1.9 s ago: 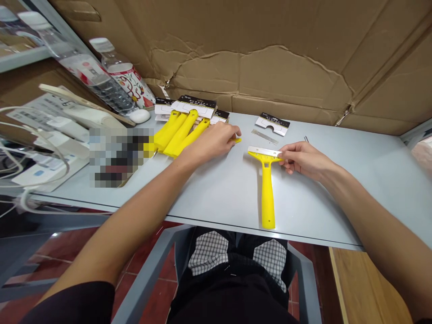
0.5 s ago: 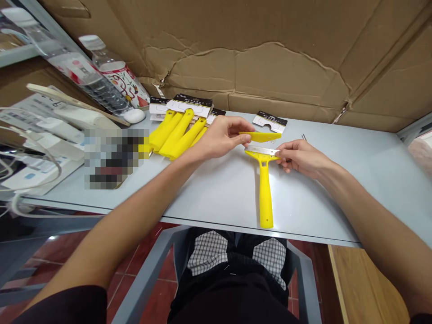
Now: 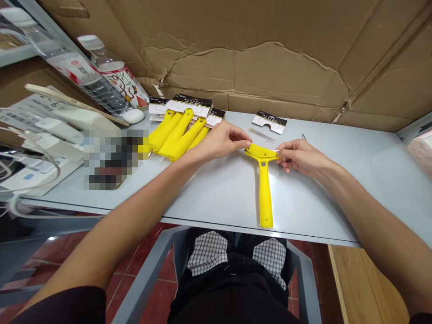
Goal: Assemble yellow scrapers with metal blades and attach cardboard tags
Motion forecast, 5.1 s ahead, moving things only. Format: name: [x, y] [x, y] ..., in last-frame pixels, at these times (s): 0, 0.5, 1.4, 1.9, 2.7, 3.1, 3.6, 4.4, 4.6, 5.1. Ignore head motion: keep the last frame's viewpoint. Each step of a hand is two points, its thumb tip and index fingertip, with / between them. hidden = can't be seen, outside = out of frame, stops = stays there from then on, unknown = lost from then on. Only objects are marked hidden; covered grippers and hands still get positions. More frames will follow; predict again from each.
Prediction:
yellow scraper handle with blade: [265, 184] [266, 184] [269, 180] [265, 180] [265, 177] [269, 176] [266, 178] [265, 178] stops
left hand: [251, 146]/[252, 145] [260, 152]/[255, 146] [261, 150]/[255, 145] [260, 150]/[255, 142] [252, 142]/[252, 137] stops
right hand: [275, 157]/[275, 158] [272, 157]/[275, 156] [272, 143]/[279, 146] [272, 146]/[278, 147] [272, 148]/[278, 143] [275, 147]/[281, 141] [274, 148]/[279, 143] [273, 146]/[278, 146] [295, 133]/[295, 137] [295, 146]/[288, 148]

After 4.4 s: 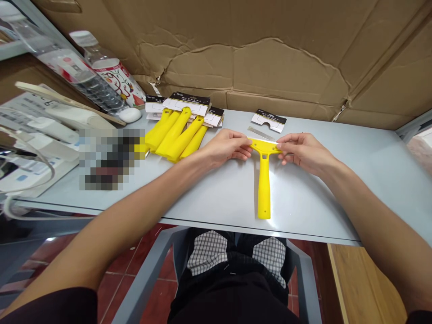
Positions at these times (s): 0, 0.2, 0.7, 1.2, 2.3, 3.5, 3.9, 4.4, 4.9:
yellow scraper handle with blade: [264, 177] [262, 178] [262, 177] [263, 178] [265, 180] [272, 181] stops
right hand: [272, 145]/[278, 145] [295, 131]/[295, 136] [294, 145]/[287, 147] [288, 148]/[284, 151] [289, 149]/[286, 152] [284, 139]/[276, 137] [281, 150]/[258, 148] [282, 149]/[257, 145] [280, 151]/[261, 151]

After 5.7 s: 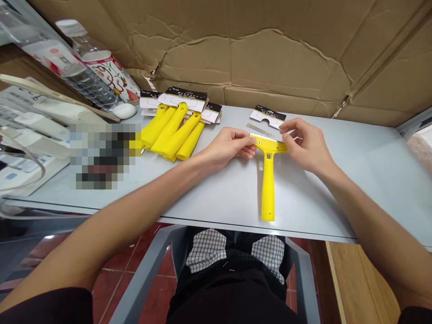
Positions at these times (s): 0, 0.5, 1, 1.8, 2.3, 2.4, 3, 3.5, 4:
yellow scraper handle with blade: [269, 177] [266, 173] [257, 170] [251, 149] [242, 156] [241, 155] [245, 161] stops
left hand: [258, 140]/[258, 145] [257, 136]/[255, 142] [255, 135]/[251, 127] [256, 153]/[258, 134] [262, 147]/[253, 147] [261, 148]/[253, 147] [273, 152]/[255, 153] [268, 155]/[255, 154] [267, 156]/[253, 156]
right hand: [282, 137]/[276, 133] [272, 145]/[278, 144] [270, 149]/[275, 148] [267, 142]/[272, 147] [290, 127]/[290, 134] [291, 134]/[288, 139] [289, 146]/[288, 148] [292, 145]/[290, 148] [281, 132]/[286, 137]

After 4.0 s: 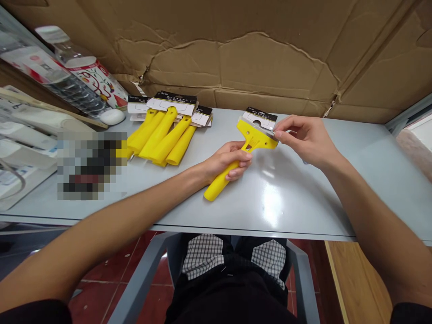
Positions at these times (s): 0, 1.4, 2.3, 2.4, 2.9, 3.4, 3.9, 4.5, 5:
purple-handled screwdriver: [295, 136] [295, 136] [295, 136] [295, 136] [295, 136] [295, 136] [294, 133] [284, 141] [285, 140]
small metal screw: [273, 133] [267, 143] [266, 145] [266, 146] [264, 143] [257, 137] stops
left hand: [257, 158]/[244, 158] [257, 159]/[245, 158] [259, 159]/[246, 159] [260, 160]/[246, 160] [258, 158]/[245, 157] [255, 151]/[242, 150] stops
right hand: [270, 133]/[276, 138] [267, 143]/[271, 146] [264, 146]/[269, 149] [265, 146]/[270, 150] [265, 138]/[274, 140] [293, 149]/[300, 144] [289, 140]/[287, 135] [279, 147]/[278, 145] [282, 143]/[278, 144]

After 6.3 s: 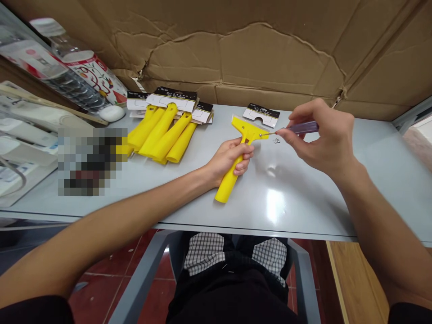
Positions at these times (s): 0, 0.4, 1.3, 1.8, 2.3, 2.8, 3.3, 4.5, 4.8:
purple-handled screwdriver: [292, 130] [290, 128] [288, 127] [283, 127] [287, 128] stops
right hand: [279, 132]/[280, 117] [287, 125]/[288, 119] [288, 123]/[288, 122] [283, 132]/[281, 125] [286, 130]/[287, 112] [296, 119]/[285, 117] [286, 131]/[286, 125] [292, 125]/[284, 123] [294, 125]/[289, 123]

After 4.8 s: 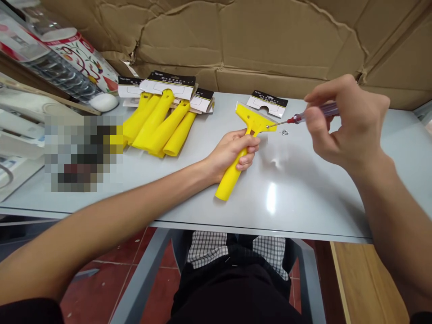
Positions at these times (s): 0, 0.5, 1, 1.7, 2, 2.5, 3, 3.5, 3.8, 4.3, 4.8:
right hand: [310, 112]/[305, 109] [310, 109]/[303, 101] [306, 117]/[313, 97] [310, 111]/[302, 105] [316, 106]/[306, 116] [298, 118]/[296, 115] [291, 121]/[302, 115] [290, 122]/[307, 119] [293, 118]/[305, 114] [298, 110]/[312, 119] [297, 108]/[312, 119]

